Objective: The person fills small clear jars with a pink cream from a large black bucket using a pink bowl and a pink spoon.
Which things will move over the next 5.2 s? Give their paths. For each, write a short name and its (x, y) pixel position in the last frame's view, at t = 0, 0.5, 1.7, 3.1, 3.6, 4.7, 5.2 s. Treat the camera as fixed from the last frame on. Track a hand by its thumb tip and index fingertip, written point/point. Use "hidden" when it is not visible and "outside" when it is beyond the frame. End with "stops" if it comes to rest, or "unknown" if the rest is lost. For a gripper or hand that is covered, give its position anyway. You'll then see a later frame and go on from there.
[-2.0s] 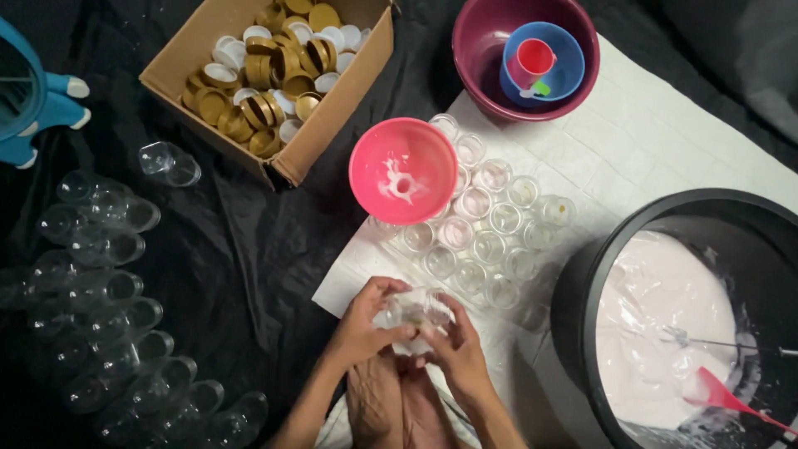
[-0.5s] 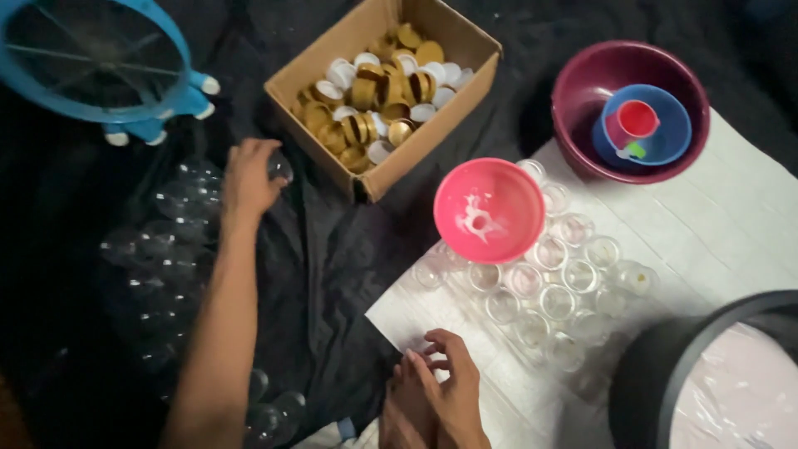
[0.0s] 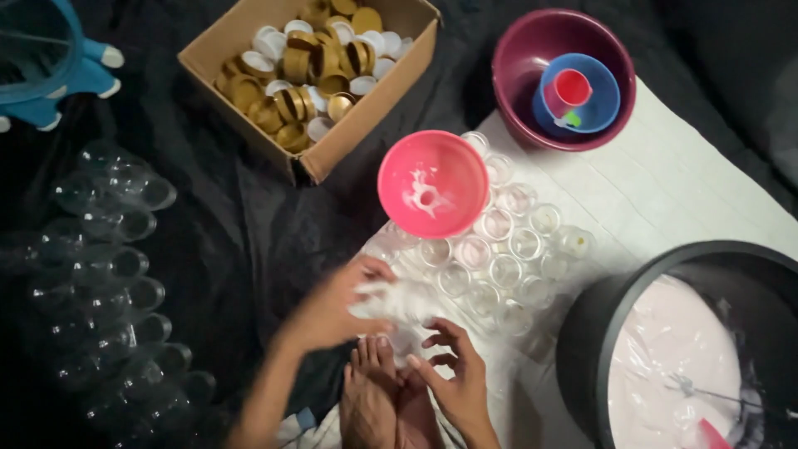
small clear jar: (397, 303) (414, 293) (408, 274) stops
small clear jar: (147, 191) (147, 191) (259, 218) (431, 306) stops
small clear jar: hidden hidden hidden (130, 177) (194, 147) hidden (458, 320)
left hand: (396, 332)/(390, 281) (396, 308)/(397, 276) (250, 240)/(228, 191) (162, 180)/(139, 164) (209, 161)/(179, 127) (377, 315)/(370, 307) (133, 225)/(83, 184)
right hand: (411, 357)/(430, 324) (405, 313)/(434, 285) (406, 344)/(421, 316) (408, 346)/(392, 341) (429, 386)/(414, 368) (439, 345)/(472, 320) (407, 348)/(390, 328)

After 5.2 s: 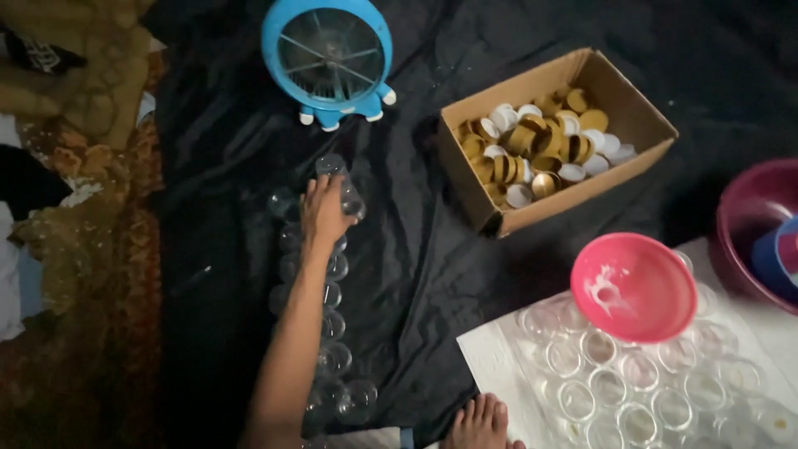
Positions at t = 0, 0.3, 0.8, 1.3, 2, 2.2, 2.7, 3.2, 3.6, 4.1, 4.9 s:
pink funnel bowl: (633, 287) (633, 287) (633, 287) (633, 287) (633, 287) (675, 304) (647, 296) (664, 297) (683, 297) outside outside
small clear jar: (348, 202) (356, 209) outside outside outside stops
left hand: (356, 219)/(345, 179) (358, 224)/(345, 185) outside/(577, 414) outside (560, 305)/(546, 280) (583, 281)/(571, 254) (558, 281)/(572, 251) unknown
right hand: (509, 435)/(499, 404) (490, 435)/(488, 406) outside outside outside outside outside outside outside outside outside

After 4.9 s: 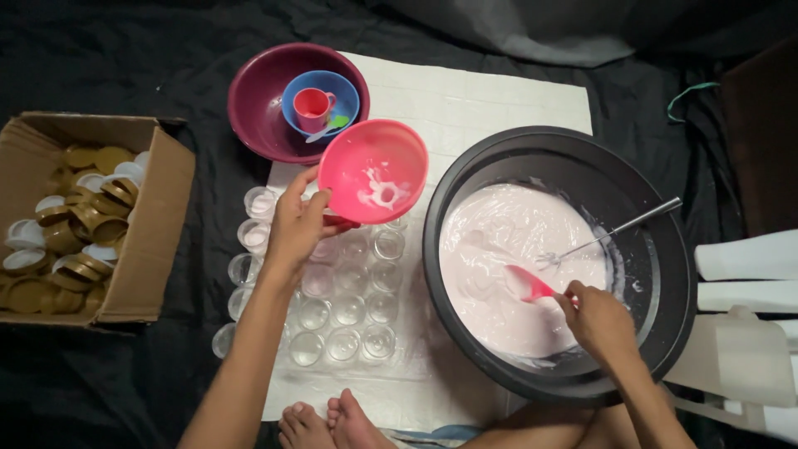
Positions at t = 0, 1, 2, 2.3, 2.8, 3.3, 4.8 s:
pink funnel bowl: (373, 172) (389, 184) stops
pink spoon: (534, 286) (494, 275) (552, 242) (557, 237) (451, 179) (418, 174) (416, 171)
left hand: (328, 189)/(326, 161) (345, 199)/(340, 173) (343, 204)/(343, 177) (342, 204)/(342, 177) (344, 200)/(340, 171) (340, 198)/(339, 171) (341, 196)/(343, 165)
right hand: (557, 298)/(566, 301) (525, 281)/(529, 296) (592, 257)/(585, 275) (599, 251)/(592, 270) (495, 187)/(500, 202) (451, 178)/(461, 188) (448, 183)/(460, 188)

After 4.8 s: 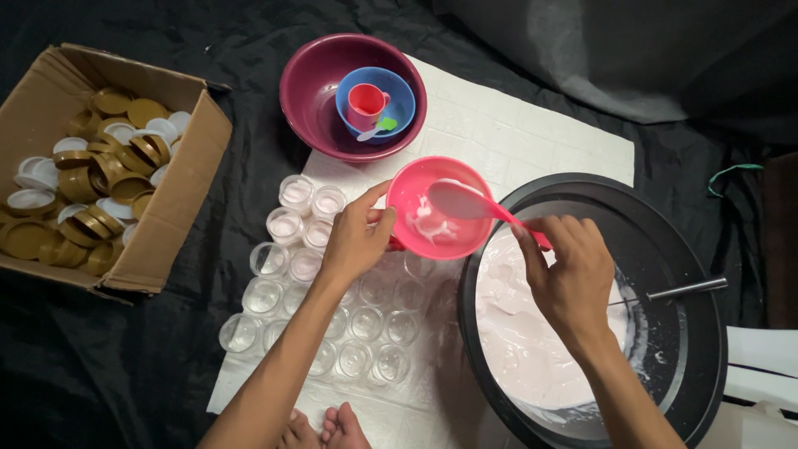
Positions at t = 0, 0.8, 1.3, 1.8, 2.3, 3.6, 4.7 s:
pink spoon: (478, 205) (469, 207) (467, 206) (453, 220) (448, 211) (550, 275) (532, 282)
right hand: (514, 225)/(524, 233) (507, 230)/(515, 235) (505, 230)/(511, 236) (494, 233)/(496, 237) (487, 232)/(492, 233) (574, 296)/(582, 300) (551, 300)/(558, 306)

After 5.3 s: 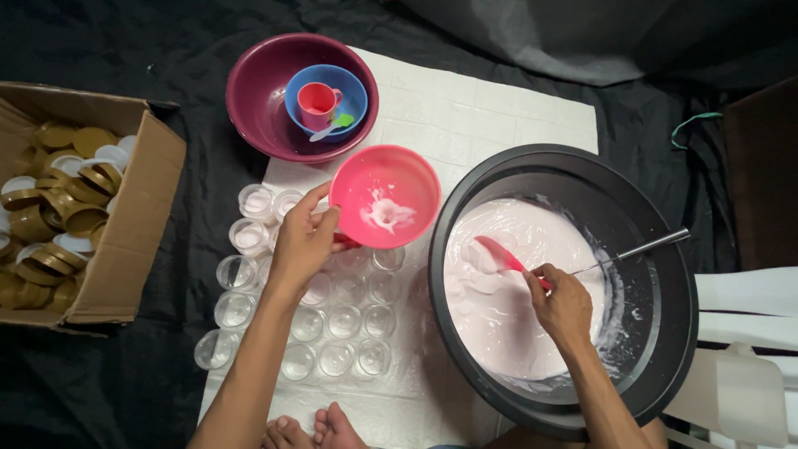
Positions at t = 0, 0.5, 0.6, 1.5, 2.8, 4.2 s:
pink spoon: (505, 258) (499, 267) (499, 267) (503, 266) (426, 199) (440, 178)
right hand: (525, 274)/(532, 279) (518, 277)/(522, 286) (517, 277)/(523, 286) (539, 278)/(536, 290) (464, 206)/(473, 214) (489, 187)/(484, 203)

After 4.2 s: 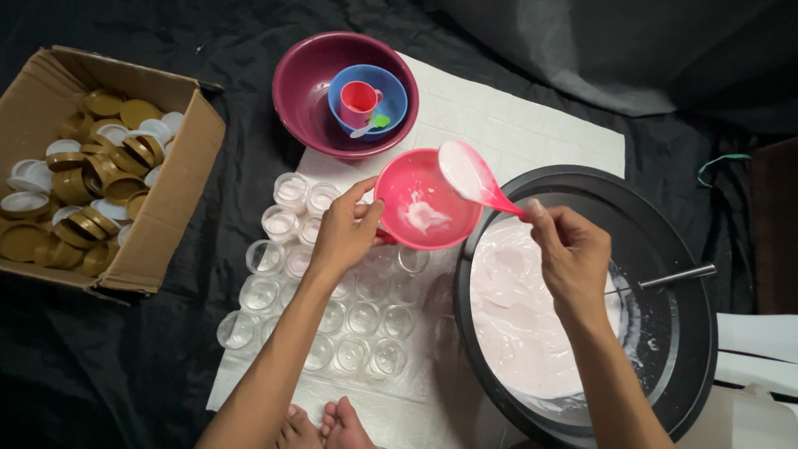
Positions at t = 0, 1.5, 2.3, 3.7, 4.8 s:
pink funnel bowl: (428, 200) (418, 190) (383, 191) (391, 199) (391, 196)
pink spoon: (483, 186) (533, 284) (520, 273) (556, 274) (427, 194)
left hand: (385, 203)/(385, 177) (369, 200)/(378, 177) (338, 202)/(338, 174) (345, 207)/(347, 184) (342, 200)/(344, 173)
right hand: (531, 200)/(524, 215) (561, 310)/(563, 315) (542, 291)/(548, 294) (601, 295)/(594, 308) (467, 203)/(474, 209)

